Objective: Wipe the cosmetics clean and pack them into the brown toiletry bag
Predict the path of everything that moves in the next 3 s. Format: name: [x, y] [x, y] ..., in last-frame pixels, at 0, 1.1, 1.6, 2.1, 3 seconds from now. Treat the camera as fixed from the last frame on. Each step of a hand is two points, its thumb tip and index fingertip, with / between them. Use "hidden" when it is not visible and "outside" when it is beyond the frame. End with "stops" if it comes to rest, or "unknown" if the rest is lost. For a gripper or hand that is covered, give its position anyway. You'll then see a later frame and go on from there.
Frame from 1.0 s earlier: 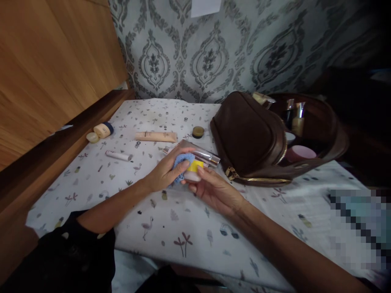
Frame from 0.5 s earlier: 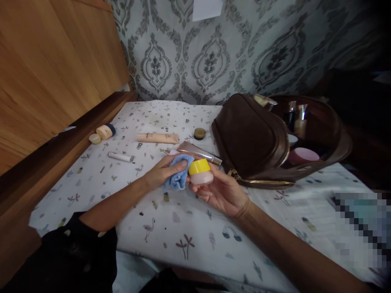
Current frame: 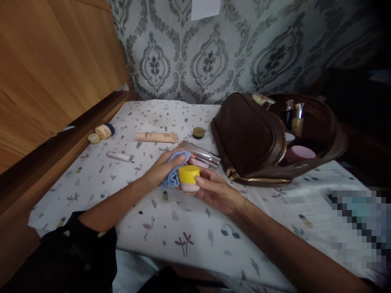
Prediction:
blue cleaning cloth: [174, 169] hidden hidden hidden [254, 166]
small pink jar with yellow lid: [189, 178] [191, 174] [203, 164] [248, 160] [289, 160]
right hand: [196, 178]/[185, 171] [184, 182]/[189, 166] [190, 175]/[203, 156] [239, 171]/[246, 142] [286, 169]/[282, 150]

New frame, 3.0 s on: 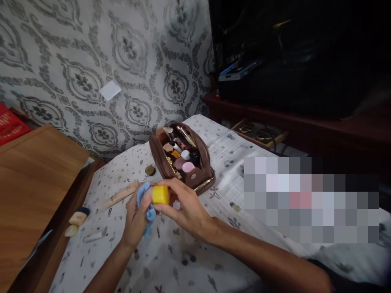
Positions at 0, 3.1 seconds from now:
blue cleaning cloth: [147, 208] [161, 170]
left hand: [148, 189]/[153, 188] [166, 169]/[169, 158]
right hand: [154, 205]/[155, 189] [163, 147]/[163, 147]

